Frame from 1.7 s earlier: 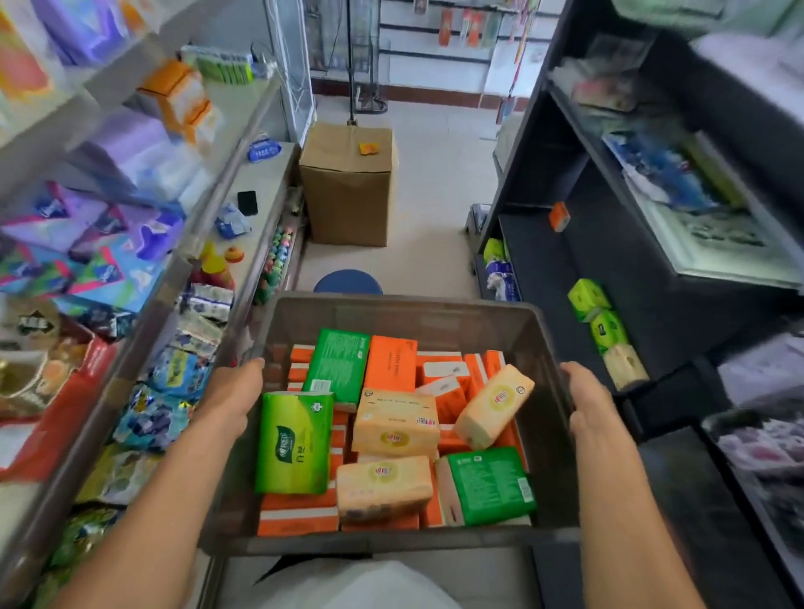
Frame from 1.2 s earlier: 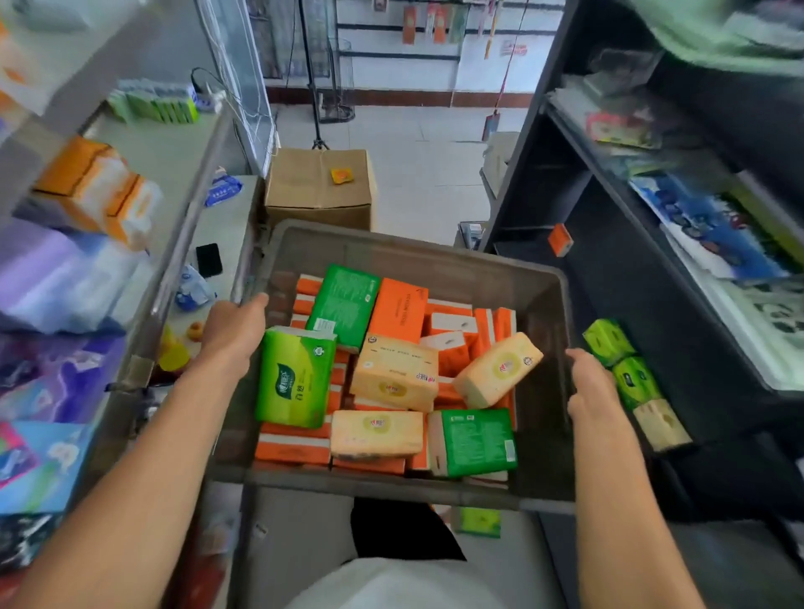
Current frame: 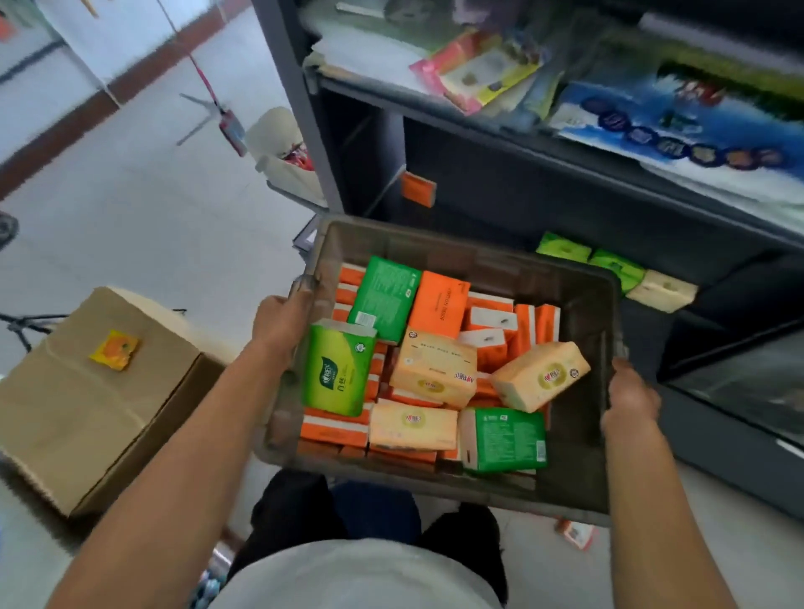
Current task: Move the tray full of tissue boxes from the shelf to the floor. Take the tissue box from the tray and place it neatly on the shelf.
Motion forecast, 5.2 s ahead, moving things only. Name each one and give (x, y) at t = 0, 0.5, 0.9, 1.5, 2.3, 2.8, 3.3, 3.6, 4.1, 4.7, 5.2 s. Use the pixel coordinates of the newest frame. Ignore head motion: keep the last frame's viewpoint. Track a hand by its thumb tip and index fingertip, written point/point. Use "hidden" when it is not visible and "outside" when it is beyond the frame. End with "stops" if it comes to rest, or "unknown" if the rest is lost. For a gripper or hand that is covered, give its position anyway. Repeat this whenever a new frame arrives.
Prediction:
gray plastic tray: (446, 364) (397, 351) (400, 360) (413, 363) stops
beige tissue pack: (435, 369) (435, 369) (435, 369) (435, 369) (435, 369) (406, 372) (407, 371) (411, 373) (409, 364) (438, 358) (491, 349)
left hand: (309, 280)/(307, 312) (318, 289)/(313, 310) (340, 310)/(333, 322) (366, 315)/(357, 325) (389, 330)/(378, 314) (396, 382)/(395, 359) (395, 382)/(397, 358) (393, 379)/(394, 352) (396, 375)/(398, 357) (425, 357)/(424, 343) (489, 353)/(488, 332)
right hand: (614, 349)/(620, 379) (519, 370)/(523, 391) (490, 385)/(486, 394) (492, 396)/(491, 409) (468, 376)/(491, 375) (411, 391)/(424, 377) (408, 393)/(424, 373) (414, 389)/(434, 367) (418, 370)/(432, 366) (447, 364)/(454, 351) (490, 348)/(523, 331)

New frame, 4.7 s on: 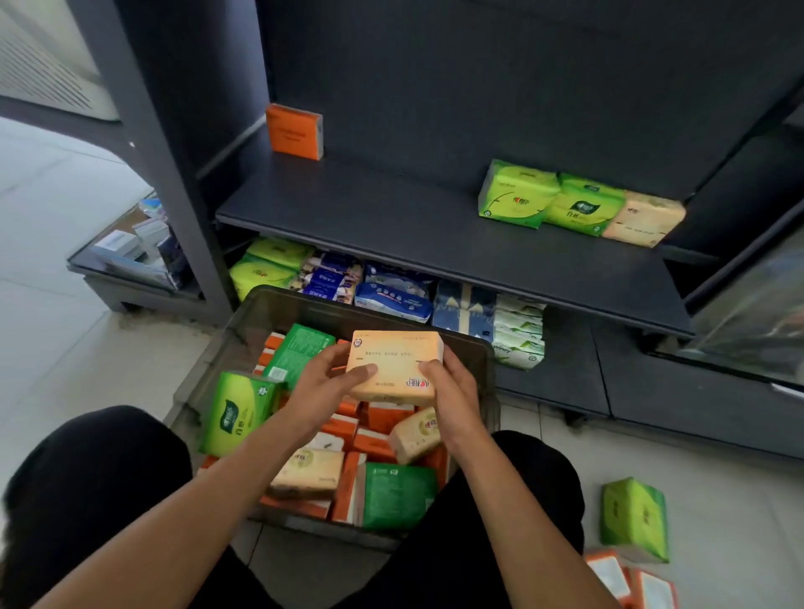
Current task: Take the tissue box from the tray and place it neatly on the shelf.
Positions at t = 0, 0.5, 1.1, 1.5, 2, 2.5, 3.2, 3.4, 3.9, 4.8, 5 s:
beige tissue pack: (396, 365) (491, 315) (635, 256) (648, 245) (647, 236) stops
beige tissue pack: (308, 472) (308, 472) hidden hidden hidden hidden hidden hidden (287, 465) (354, 430) (354, 417)
left hand: (372, 368)/(360, 345) (492, 322)/(471, 294) (622, 266)/(601, 258) (638, 247)/(614, 242) (626, 242)/(607, 244) (624, 240)/(611, 241) (600, 279)/(601, 279) (523, 322)/(533, 319) (359, 487)/(352, 446) (349, 417)/(334, 406) (329, 409)/(330, 410)
right hand: (418, 367)/(422, 343) (500, 301)/(541, 264) (632, 260)/(670, 243) (644, 265)/(679, 259) (639, 262)/(675, 246) (639, 264)/(673, 248) (621, 285)/(626, 275) (535, 326)/(537, 314) (426, 437)/(415, 391) (384, 418)/(381, 406) (377, 412)/(378, 415)

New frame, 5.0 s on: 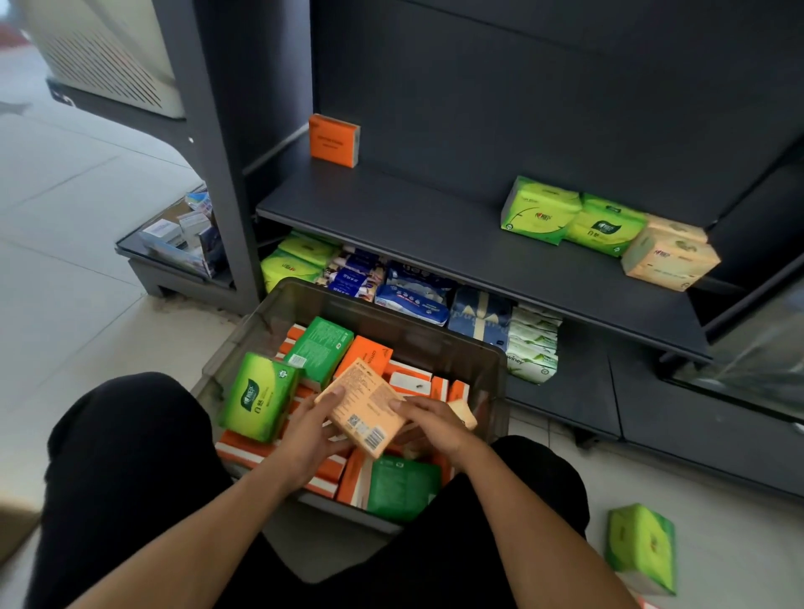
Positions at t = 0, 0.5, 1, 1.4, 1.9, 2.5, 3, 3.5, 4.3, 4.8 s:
beige tissue pack: (366, 408) (410, 440) (412, 437) (410, 387) (443, 354) (595, 304) (667, 294) (666, 282) (670, 281) (675, 276)
left hand: (344, 394)/(345, 397) (388, 431)/(390, 423) (403, 433)/(395, 414) (401, 373)/(384, 351) (431, 365)/(415, 333) (583, 314)/(570, 264) (653, 287)/(650, 256) (649, 289)/(642, 260) (643, 299)/(639, 279) (558, 343)/(571, 328)
right hand: (390, 401)/(390, 406) (435, 357)/(402, 379) (450, 359)/(428, 380) (437, 358)/(426, 367) (447, 363)/(446, 352) (600, 309)/(634, 297) (657, 304)/(703, 300) (654, 290)/(698, 296) (652, 304)/(680, 295) (549, 349)/(553, 328)

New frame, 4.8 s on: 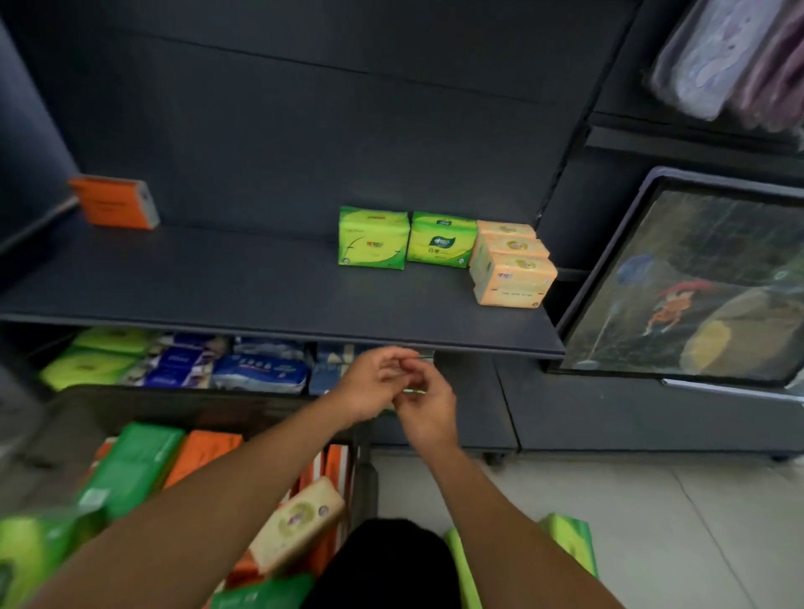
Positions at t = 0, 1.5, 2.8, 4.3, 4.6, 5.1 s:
beige tissue pack: (297, 525) (313, 437) (524, 304) stops
green tissue pack: (261, 595) (261, 595) (261, 595) (261, 595) (280, 605) (262, 585)
left hand: (405, 385)/(415, 363) (268, 466)/(250, 422) (503, 315)/(484, 279) outside/(214, 578) outside/(216, 602) (185, 568)/(205, 566)
right hand: (395, 396)/(395, 370) (293, 453)/(337, 416) (516, 340)/(546, 291) outside/(216, 575) outside/(245, 583) outside/(240, 555)

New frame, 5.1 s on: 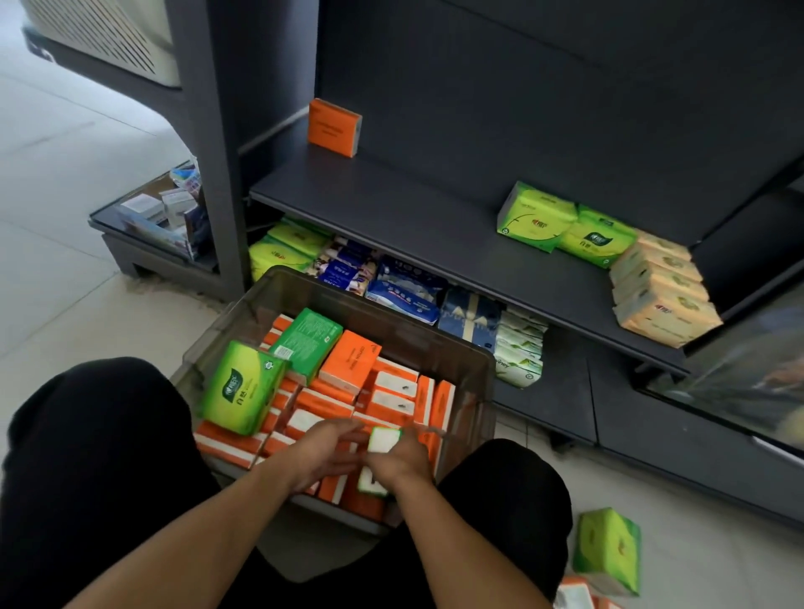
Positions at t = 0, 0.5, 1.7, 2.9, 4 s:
green tissue pack: (382, 461) (375, 409) hidden hidden (605, 250)
left hand: (357, 421)/(365, 427) (349, 421)/(349, 419) unknown
right hand: (351, 451)/(388, 430) (400, 409)/(403, 399) unknown

